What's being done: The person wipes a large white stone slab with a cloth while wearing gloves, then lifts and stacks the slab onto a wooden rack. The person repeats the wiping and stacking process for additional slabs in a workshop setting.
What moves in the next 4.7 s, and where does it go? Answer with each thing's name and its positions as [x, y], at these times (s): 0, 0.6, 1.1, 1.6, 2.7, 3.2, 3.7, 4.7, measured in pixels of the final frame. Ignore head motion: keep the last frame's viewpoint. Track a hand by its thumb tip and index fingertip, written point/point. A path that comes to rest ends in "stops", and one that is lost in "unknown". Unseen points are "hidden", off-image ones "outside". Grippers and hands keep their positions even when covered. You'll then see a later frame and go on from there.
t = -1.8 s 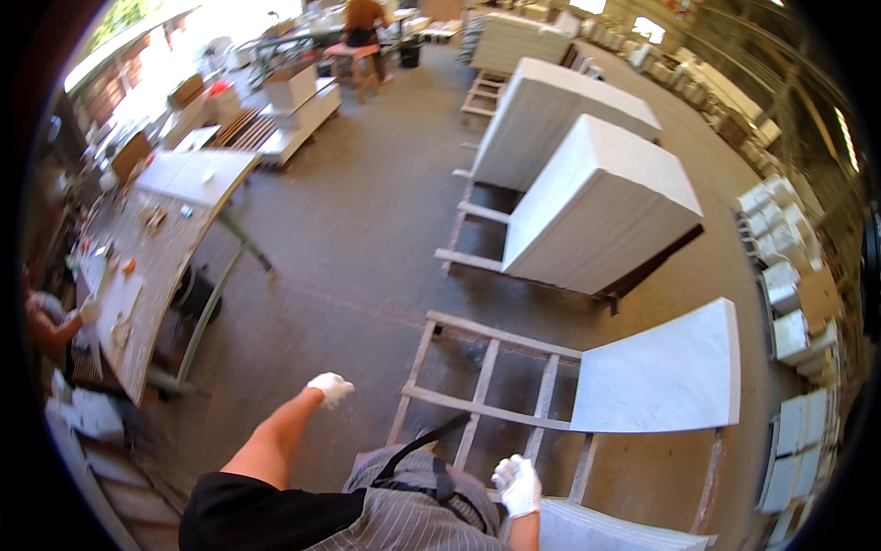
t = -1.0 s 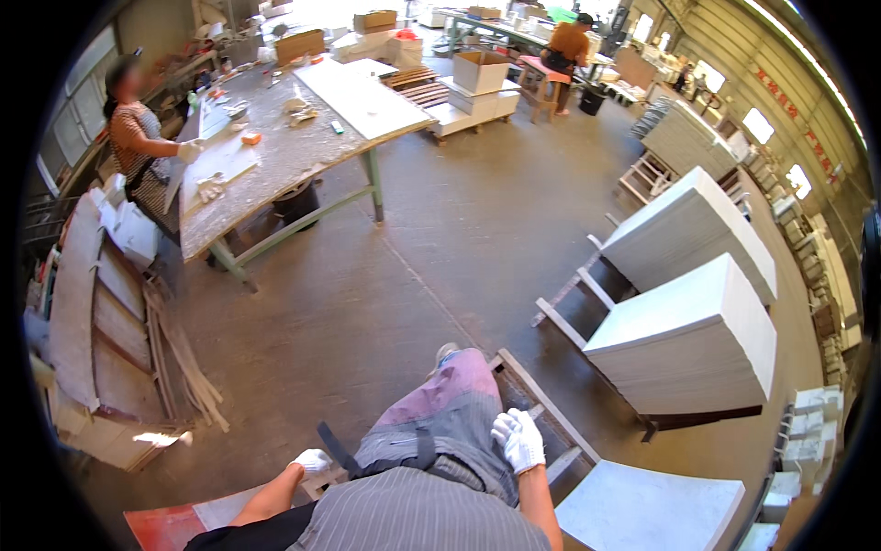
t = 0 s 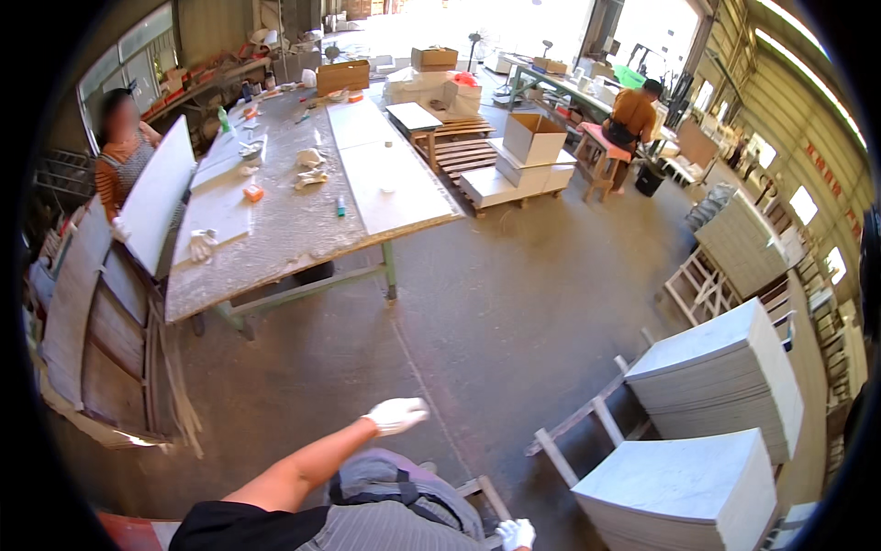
white marble slab: [668, 472] [668, 472] [668, 472] [668, 472] [668, 472] [681, 478] [685, 477] [681, 461]
left hand: [424, 415]/[423, 413] [347, 388]/[342, 389] [432, 311]/[430, 317] [464, 317]/[461, 316] [614, 307]/[608, 308] [608, 314]/[602, 313] [618, 327]/[611, 327] [646, 358]/[639, 359]
right hand: [526, 514]/[514, 512] [505, 467]/[498, 467] [514, 446]/[508, 447] [587, 461]/[581, 462] [701, 537]/outside [700, 537]/[681, 543] [705, 532]/[688, 539] [695, 514]/[688, 516]

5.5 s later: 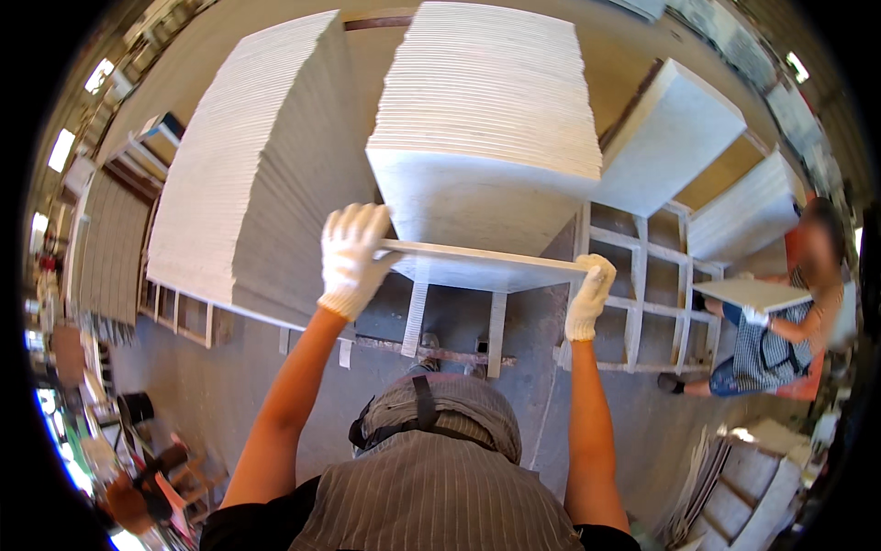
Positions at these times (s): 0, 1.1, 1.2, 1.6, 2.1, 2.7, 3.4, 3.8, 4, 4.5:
white marble slab: [475, 267] [443, 259] [439, 256] [425, 253] [419, 257] [416, 259] [418, 264] [421, 253] [423, 255] [426, 258]
left hand: [398, 256]/[391, 209] [369, 245]/[364, 233] [368, 246]/[362, 232] [362, 251]/[355, 234] [356, 266]/[347, 251] [365, 268]/[356, 251] [379, 267]/[375, 254] [380, 258]/[376, 240] [381, 260]/[377, 243] [382, 264]/[379, 249]
right hand: [601, 269]/[589, 261] [547, 262]/[562, 260] [545, 262]/[560, 259] [536, 269]/[549, 261] [533, 285]/[547, 274] [537, 285]/[551, 274] [541, 272]/[554, 265] [539, 260]/[553, 255] [540, 262]/[553, 257] [544, 266]/[556, 261]

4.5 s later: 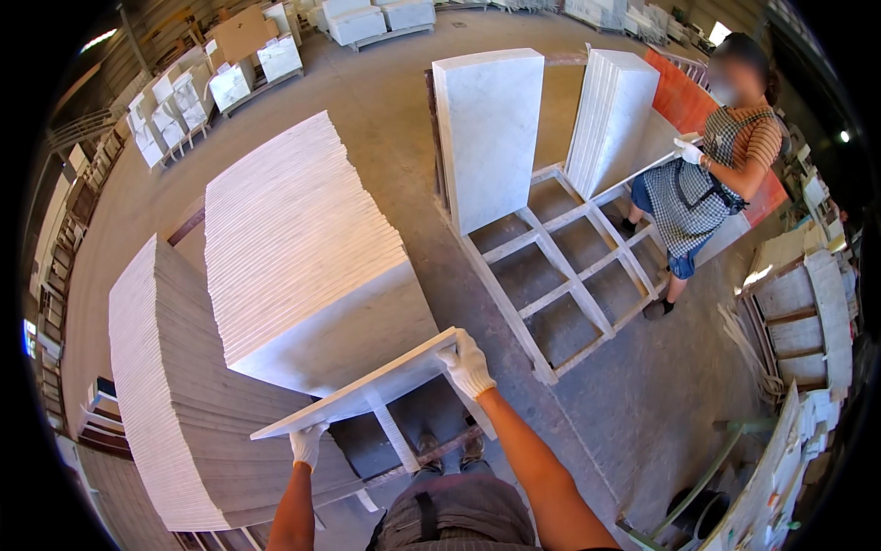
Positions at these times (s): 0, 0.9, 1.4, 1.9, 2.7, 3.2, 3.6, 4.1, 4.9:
white marble slab: [365, 388] [369, 391] [369, 393] [371, 393] [371, 399] [362, 402] [351, 395] [328, 398] [322, 391]
left hand: [325, 425]/[315, 414] [326, 426]/[314, 413] [326, 426]/[314, 413] [327, 427]/[315, 413] [330, 433]/[321, 431] [324, 433]/[315, 428] [312, 431]/[301, 420] [289, 437]/[273, 423] [297, 431]/[285, 421]
right hand: [438, 349]/[447, 335] [441, 353]/[449, 341] [441, 353]/[450, 342] [441, 353]/[451, 341] [521, 358]/[509, 359] [494, 408]/[488, 408] [478, 384]/[475, 379] [449, 351]/[440, 353] [454, 349]/[440, 358]

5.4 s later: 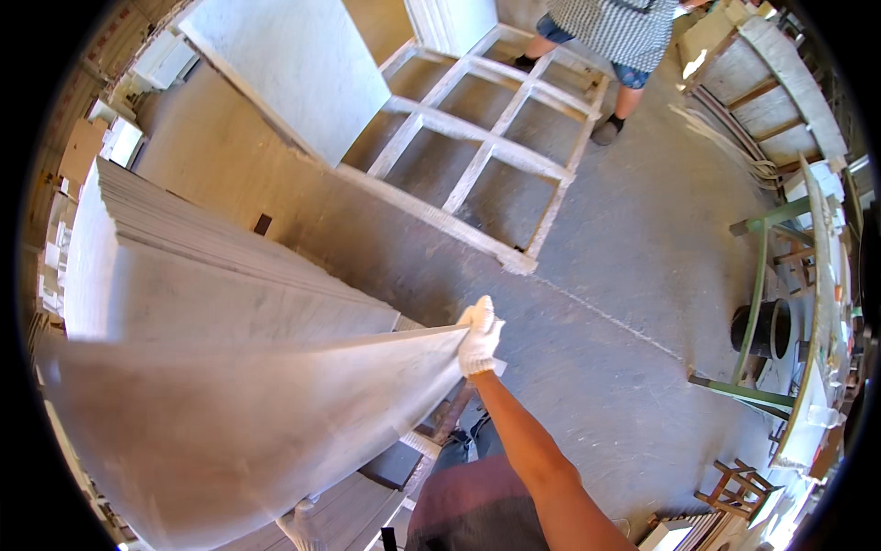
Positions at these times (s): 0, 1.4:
white marble slab: [255, 420] [650, 490]
left hand: [302, 496]/[284, 483] [547, 527]/[533, 514]
right hand: [487, 298]/[473, 322] [742, 490]/[719, 498]

